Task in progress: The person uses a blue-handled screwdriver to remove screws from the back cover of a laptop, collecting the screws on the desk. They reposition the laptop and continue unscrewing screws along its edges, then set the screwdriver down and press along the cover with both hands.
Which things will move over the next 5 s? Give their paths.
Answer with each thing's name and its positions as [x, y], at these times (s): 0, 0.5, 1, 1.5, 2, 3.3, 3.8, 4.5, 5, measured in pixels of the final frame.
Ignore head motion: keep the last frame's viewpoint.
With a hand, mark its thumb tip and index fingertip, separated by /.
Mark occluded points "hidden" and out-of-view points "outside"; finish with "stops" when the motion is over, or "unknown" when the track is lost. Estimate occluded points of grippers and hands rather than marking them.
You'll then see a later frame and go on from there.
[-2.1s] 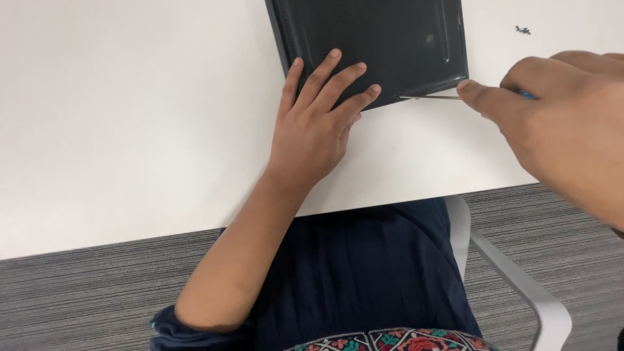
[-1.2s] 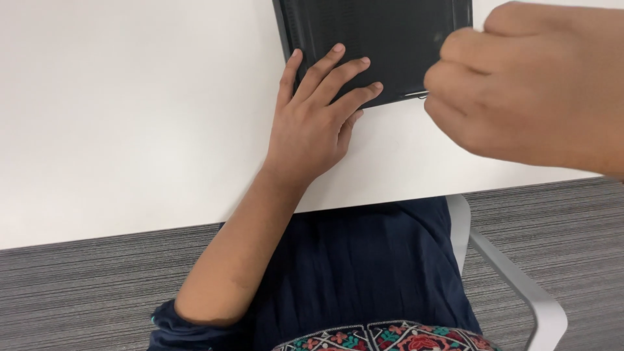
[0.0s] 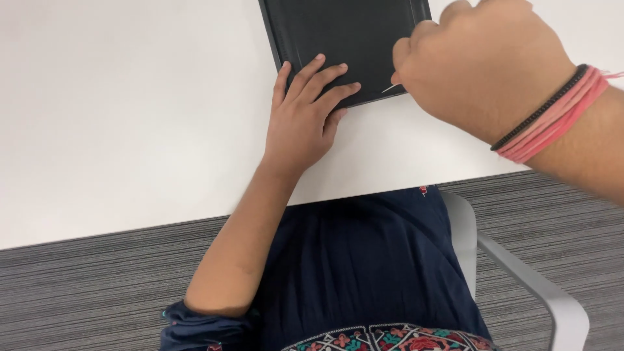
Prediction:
blue-handled screwdriver: [392, 88] [388, 90] [394, 87] [401, 84] [407, 81] [391, 88] [404, 86] [413, 78] [411, 78]
left hand: [345, 112]/[356, 91] [345, 112]/[355, 89] [389, 83]/[388, 86] [402, 85]/[401, 70] [405, 78]/[404, 71] [327, 119]/[309, 68] stops
right hand: [409, 73]/[456, 53] [428, 54]/[446, 52] [410, 75]/[425, 55] [425, 69]/[415, 61] [415, 90]/[447, 60] [434, 74]/[429, 66] [414, 92]/[447, 69] [425, 81]/[463, 62] [432, 68]/[440, 57]

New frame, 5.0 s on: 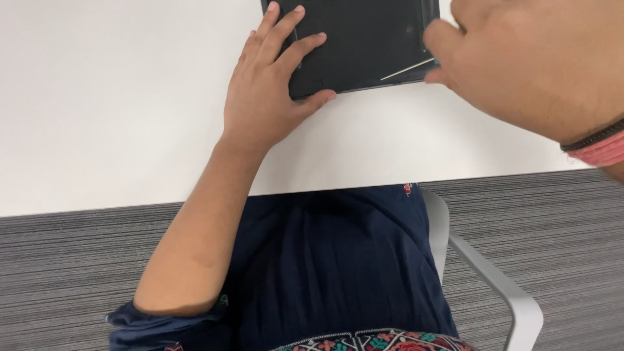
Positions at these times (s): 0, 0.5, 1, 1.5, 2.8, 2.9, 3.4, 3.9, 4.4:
blue-handled screwdriver: [435, 60] [444, 49] [406, 72] [426, 63] [436, 49] [434, 50] [455, 51] [433, 69] [422, 84]
left hand: [334, 100]/[321, 42] [332, 99]/[320, 41] [332, 98]/[320, 40] [331, 99]/[319, 40] [360, 91]/[362, 63] stops
right hand: [459, 51]/[470, 40] [451, 54]/[463, 46] [458, 47]/[474, 53] [448, 52]/[475, 30] [438, 56]/[423, 29] [441, 63]/[416, 45] [475, 31]/[479, 24] [465, 90]/[443, 50] [452, 116]/[405, 90]

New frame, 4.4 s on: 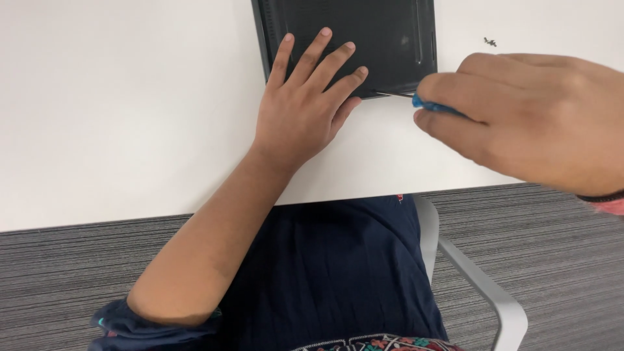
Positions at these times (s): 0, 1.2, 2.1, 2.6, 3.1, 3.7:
blue-handled screwdriver: [426, 102] [441, 82] [439, 84] [435, 81] [413, 89] [403, 92]
right hand: [455, 134]/[410, 108] [457, 105]/[456, 73] [449, 95]/[470, 72] [441, 100]/[476, 68] [463, 79]/[491, 94] [457, 87]/[454, 76]

